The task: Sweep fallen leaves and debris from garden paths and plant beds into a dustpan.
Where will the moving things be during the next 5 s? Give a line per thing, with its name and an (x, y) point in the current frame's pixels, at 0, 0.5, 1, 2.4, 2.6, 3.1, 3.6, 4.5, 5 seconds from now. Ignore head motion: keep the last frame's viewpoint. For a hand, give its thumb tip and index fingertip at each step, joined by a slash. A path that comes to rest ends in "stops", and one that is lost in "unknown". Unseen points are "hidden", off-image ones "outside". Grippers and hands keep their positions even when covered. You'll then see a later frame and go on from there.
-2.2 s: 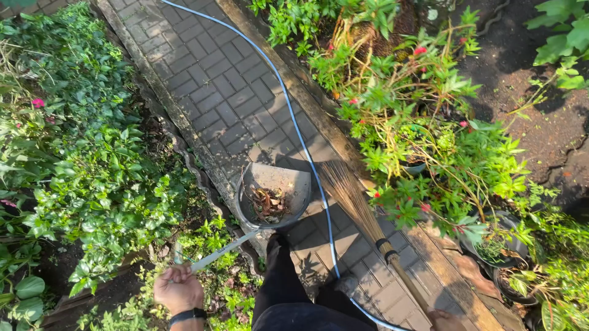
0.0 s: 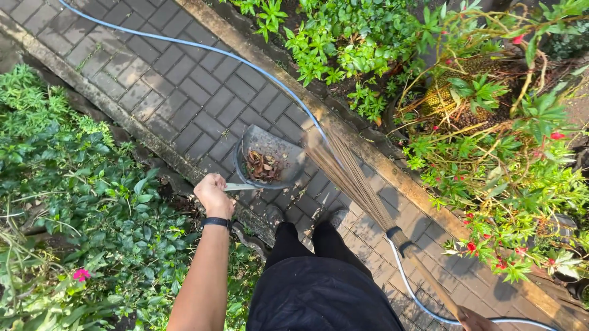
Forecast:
gray long-handled dustpan: (269, 159) (283, 159) (279, 154) (298, 164) (307, 170) (320, 178) (340, 180) (332, 181) (339, 185)
stick broom with bamboo handle: (392, 232) (379, 188) (383, 211) (391, 190) (398, 177) (437, 225) (415, 227) (377, 259) (398, 274)
left hand: (215, 176)/(215, 186) (218, 180)/(219, 187) (196, 189)/(196, 196) (213, 189)/(213, 197) (221, 193)/(223, 202) (249, 193)/(251, 201) (301, 177)/(302, 186) (305, 176)/(301, 184) (309, 176)/(307, 185)
right hand: (460, 319)/(458, 317) (419, 240)/(421, 235) (418, 268)/(424, 281) (437, 250)/(438, 236) (429, 217)/(434, 232) (484, 278)/(481, 273) (451, 272)/(447, 276) outside/(422, 324) outside

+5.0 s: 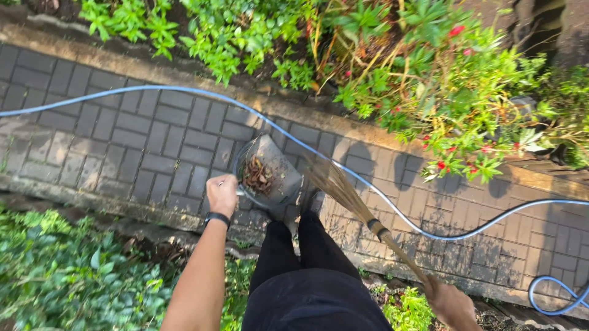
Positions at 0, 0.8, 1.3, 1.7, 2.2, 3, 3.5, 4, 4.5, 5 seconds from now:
gray long-handled dustpan: (267, 173) (265, 173) (273, 174) (367, 193) (537, 259) outside outside outside outside outside
stick broom with bamboo handle: (375, 225) (344, 206) (375, 232) (432, 252) (553, 312) outside outside outside outside outside
left hand: (232, 179)/(235, 188) (228, 180)/(227, 188) (230, 179)/(226, 188) (313, 190)/(308, 198) (508, 209)/(505, 214) outside outside outside outside outside
right hand: (426, 284)/(426, 284) (380, 254)/(388, 256) (408, 299)/(412, 298) (448, 320)/(448, 327) outside outside outside outside outside outside

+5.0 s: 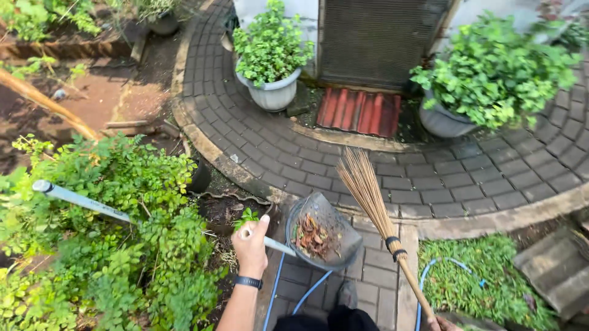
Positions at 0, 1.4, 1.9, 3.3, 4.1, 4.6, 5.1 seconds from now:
gray long-handled dustpan: (321, 234) (200, 26) (165, 2) outside outside outside outside
stick broom with bamboo handle: (392, 242) (250, 79) (217, 58) outside hidden hidden outside
left hand: (263, 221)/(256, 237) (148, 43)/(169, 43) (110, 13)/(123, 18) outside outside outside outside
right hand: (424, 317)/(427, 314) (291, 82)/(294, 84) (251, 60)/(255, 61) outside unknown

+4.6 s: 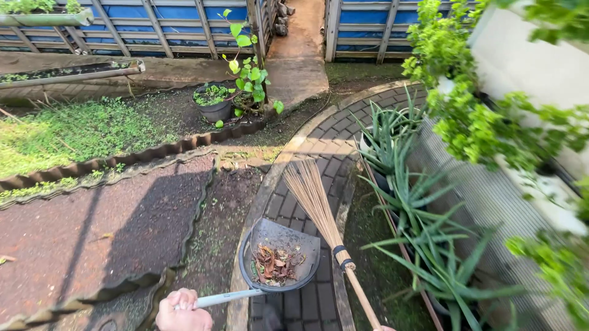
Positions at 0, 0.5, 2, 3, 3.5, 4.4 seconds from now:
gray long-handled dustpan: (279, 257) (257, 139) (348, 9) (375, 6) (369, 6) (365, 6)
stick broom with bamboo handle: hidden (326, 187) (383, 34) (402, 30) (406, 21) (395, 14)
left hand: (175, 295)/(179, 305) (196, 147)/(198, 153) outside/(312, 0) (355, 1)/(355, 2) (357, 4)/(356, 4) (358, 4)/(358, 7)

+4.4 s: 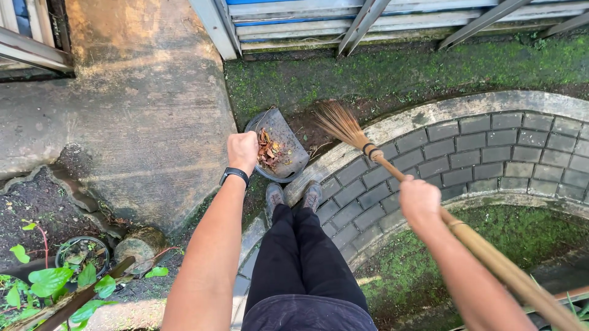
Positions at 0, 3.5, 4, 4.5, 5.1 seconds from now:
gray long-handled dustpan: (276, 147) outside outside stops
stick broom with bamboo handle: (369, 149) hidden hidden hidden outside
left hand: (252, 137)/(255, 148) outside unknown

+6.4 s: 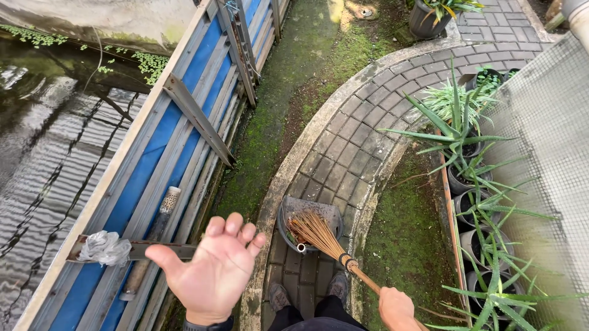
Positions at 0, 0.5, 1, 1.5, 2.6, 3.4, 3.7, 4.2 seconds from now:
gray long-handled dustpan: (310, 223) (310, 223) (310, 223) (310, 223) (287, 222) (304, 159) (330, 103) (356, 35)
stick broom with bamboo handle: (345, 259) (344, 258) (342, 257) (340, 257) (349, 256) (353, 202) (376, 134) (398, 45)
left hand: (146, 246)/(207, 232) (196, 233)/(210, 262) outside/(290, 284) (259, 228)/(260, 233) (279, 265)/(278, 268) (282, 200)/(282, 204) (300, 139)/(303, 141) (330, 65)/(330, 66)
right hand: (384, 296)/(387, 300) (384, 293)/(386, 298) (381, 294)/(383, 297) (380, 295)/(381, 297) (391, 328)/(399, 318) (380, 269)/(387, 262) (402, 189)/(406, 189) (413, 82)/(417, 85)

